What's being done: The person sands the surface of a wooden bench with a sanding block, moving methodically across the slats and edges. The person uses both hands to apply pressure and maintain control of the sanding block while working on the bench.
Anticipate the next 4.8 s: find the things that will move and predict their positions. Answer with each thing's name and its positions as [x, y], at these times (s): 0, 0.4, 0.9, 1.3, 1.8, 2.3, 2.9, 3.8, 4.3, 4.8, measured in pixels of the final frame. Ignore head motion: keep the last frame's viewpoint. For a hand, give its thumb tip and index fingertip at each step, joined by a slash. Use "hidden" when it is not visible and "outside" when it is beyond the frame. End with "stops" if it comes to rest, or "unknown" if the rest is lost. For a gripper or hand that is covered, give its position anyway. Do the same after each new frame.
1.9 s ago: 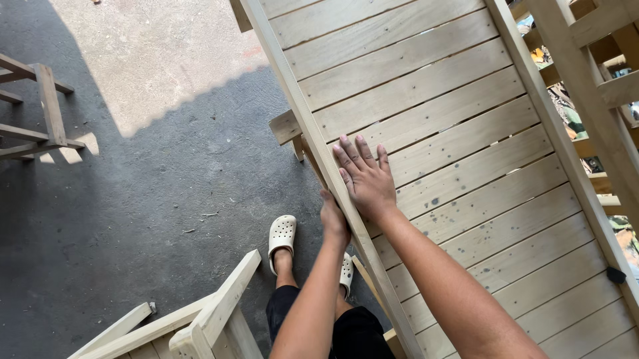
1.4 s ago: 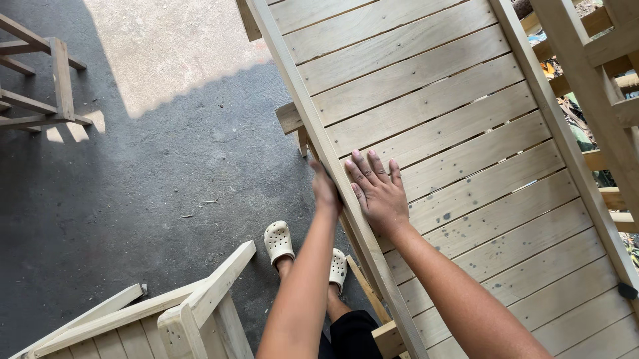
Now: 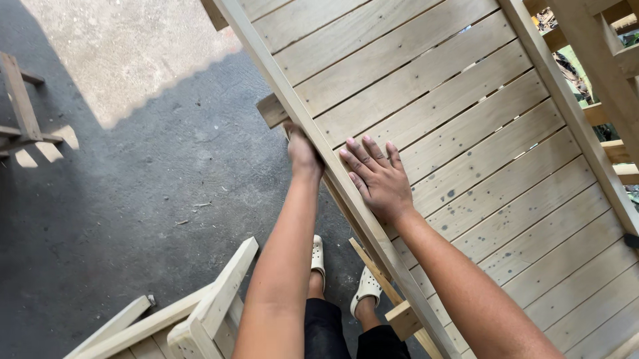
folded piece of dark sandpaper: hidden hidden [330, 175] [306, 139] [297, 116] [287, 142] [284, 124] [283, 132] [301, 153] [286, 125]
left hand: [281, 124]/[310, 117] [346, 195]/[328, 175] [368, 188]/[341, 164] [349, 154]/[325, 125] [336, 136]/[319, 105] [320, 147]/[315, 130] [324, 149]/[312, 129] [320, 145]/[309, 126] [334, 157]/[323, 139] [317, 132]/[307, 112]
right hand: [351, 175]/[342, 151] [347, 169]/[337, 144] [348, 170]/[338, 145] [346, 173]/[340, 145] [347, 175]/[343, 148] [345, 175]/[342, 148] [345, 175]/[342, 148] [345, 173]/[341, 147] [346, 167]/[343, 140] [303, 94]/[305, 64]

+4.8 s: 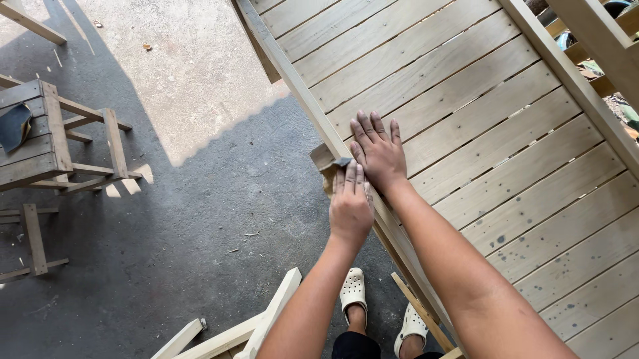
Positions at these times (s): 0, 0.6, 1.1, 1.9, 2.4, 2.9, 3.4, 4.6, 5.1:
folded piece of dark sandpaper: [335, 171] [327, 143] [310, 122] [308, 117] [293, 92] [292, 99] [288, 87] [364, 193] [378, 212]
left hand: [364, 178]/[354, 159] [344, 153]/[341, 141] [334, 144]/[329, 132] [330, 131]/[326, 115] [318, 115]/[315, 102] [318, 100]/[315, 86] [310, 97]/[304, 83] [382, 207]/[378, 191] [392, 227]/[391, 213]
right hand: [350, 142]/[352, 116] [358, 153]/[357, 129] [357, 155]/[357, 132] [357, 154]/[358, 130] [358, 154]/[359, 130] [358, 154]/[359, 130] [358, 150]/[358, 127] [409, 229]/[407, 202] [422, 249]/[418, 222]

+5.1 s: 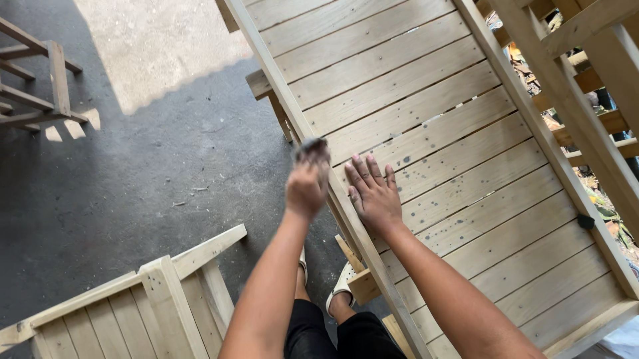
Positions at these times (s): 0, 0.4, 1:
folded piece of dark sandpaper: [312, 149] [331, 183] [314, 154]
left hand: [323, 163]/[324, 152] [341, 199]/[343, 184] [329, 178]/[331, 165]

